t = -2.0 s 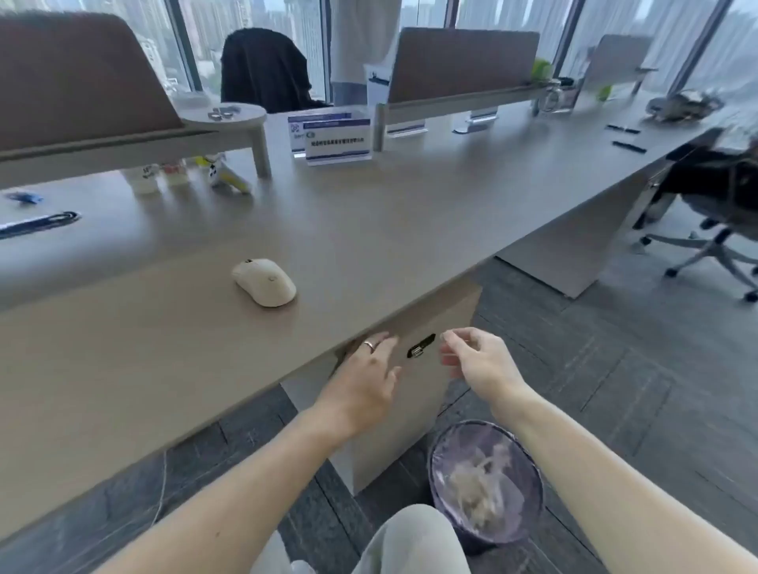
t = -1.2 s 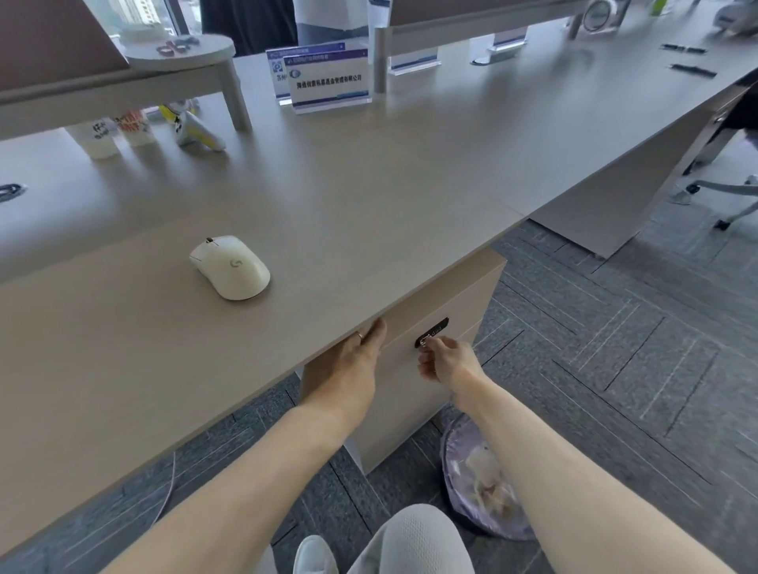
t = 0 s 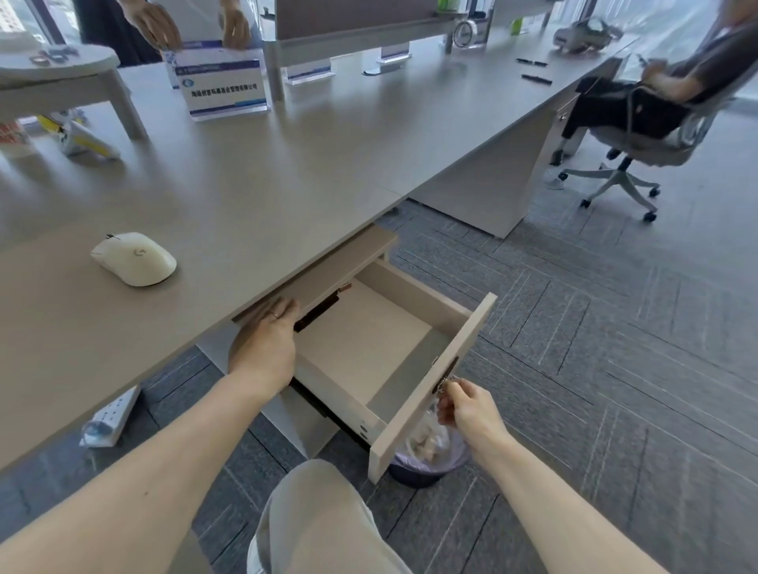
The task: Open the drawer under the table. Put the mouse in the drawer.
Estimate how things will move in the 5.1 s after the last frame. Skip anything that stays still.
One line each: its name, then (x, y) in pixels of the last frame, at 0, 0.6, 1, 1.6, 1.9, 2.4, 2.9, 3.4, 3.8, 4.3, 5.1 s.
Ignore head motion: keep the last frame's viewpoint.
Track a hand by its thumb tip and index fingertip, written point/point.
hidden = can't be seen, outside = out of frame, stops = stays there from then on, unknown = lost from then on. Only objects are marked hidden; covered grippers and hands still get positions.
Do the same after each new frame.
white computer mouse: (135, 259) (135, 259) (135, 259) (135, 259) (135, 259) (104, 255) (113, 260) (148, 255) (326, 230) (416, 287) (393, 308)
light wooden drawer with black lock: (391, 355) (391, 356) (391, 356) (373, 353) stops
left hand: (265, 345)/(291, 292) (263, 345)/(289, 294) (276, 341)/(290, 294) (127, 222)/(123, 198) outside outside outside (57, 320)/(33, 289) (239, 302)/(237, 273) (323, 337)/(321, 290) (327, 333)/(305, 279)
right hand: (450, 388)/(438, 398) (450, 389)/(440, 400) (449, 387)/(440, 401) (391, 213)/(387, 237) (215, 189)/(226, 204) (66, 278)/(75, 228) (94, 269)/(86, 249) (135, 269)/(124, 241) (317, 241)/(312, 215) (408, 299)/(412, 265) (388, 330)/(401, 301)

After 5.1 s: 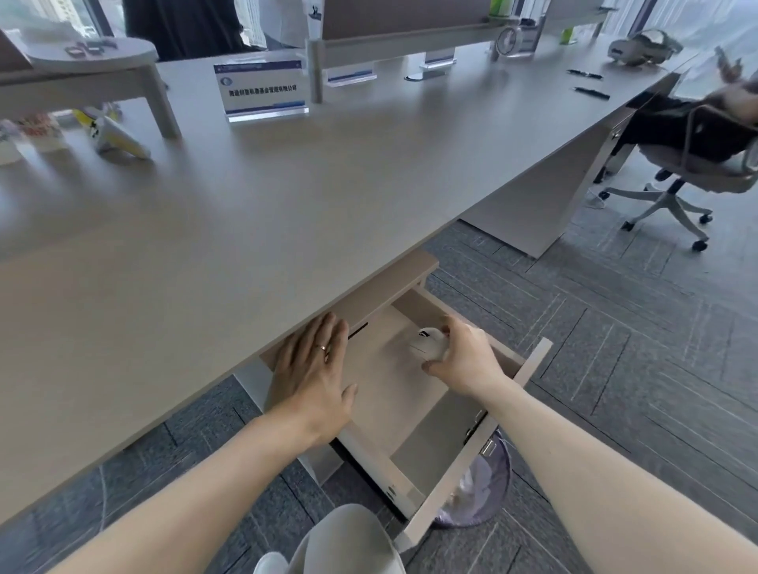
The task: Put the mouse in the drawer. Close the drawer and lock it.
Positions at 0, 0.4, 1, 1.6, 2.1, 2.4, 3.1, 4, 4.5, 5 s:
white computer mouse: (431, 344) (411, 354) (414, 358) (417, 355) (433, 378) (433, 378) (433, 378) hidden hidden hidden
light wooden drawer with black lock: (426, 412) (426, 412) (426, 412) (426, 412) (426, 412) (427, 403) (399, 382) (372, 331) (371, 326) (370, 325)
left hand: (359, 374)/(339, 311) (356, 373)/(337, 308) (357, 374)/(338, 309) (357, 374)/(338, 309) (360, 390)/(335, 325) (358, 397)/(321, 334) (339, 378)/(321, 334) (298, 386)/(319, 329) stops
right hand: (426, 372)/(440, 337) (421, 375)/(422, 347) (424, 374)/(426, 355) (416, 368)/(429, 322) (460, 411)/(511, 359) (475, 434)/(521, 407) (429, 396)/(455, 372) (366, 339)/(388, 318) (353, 344)/(375, 317) (353, 341)/(372, 316)

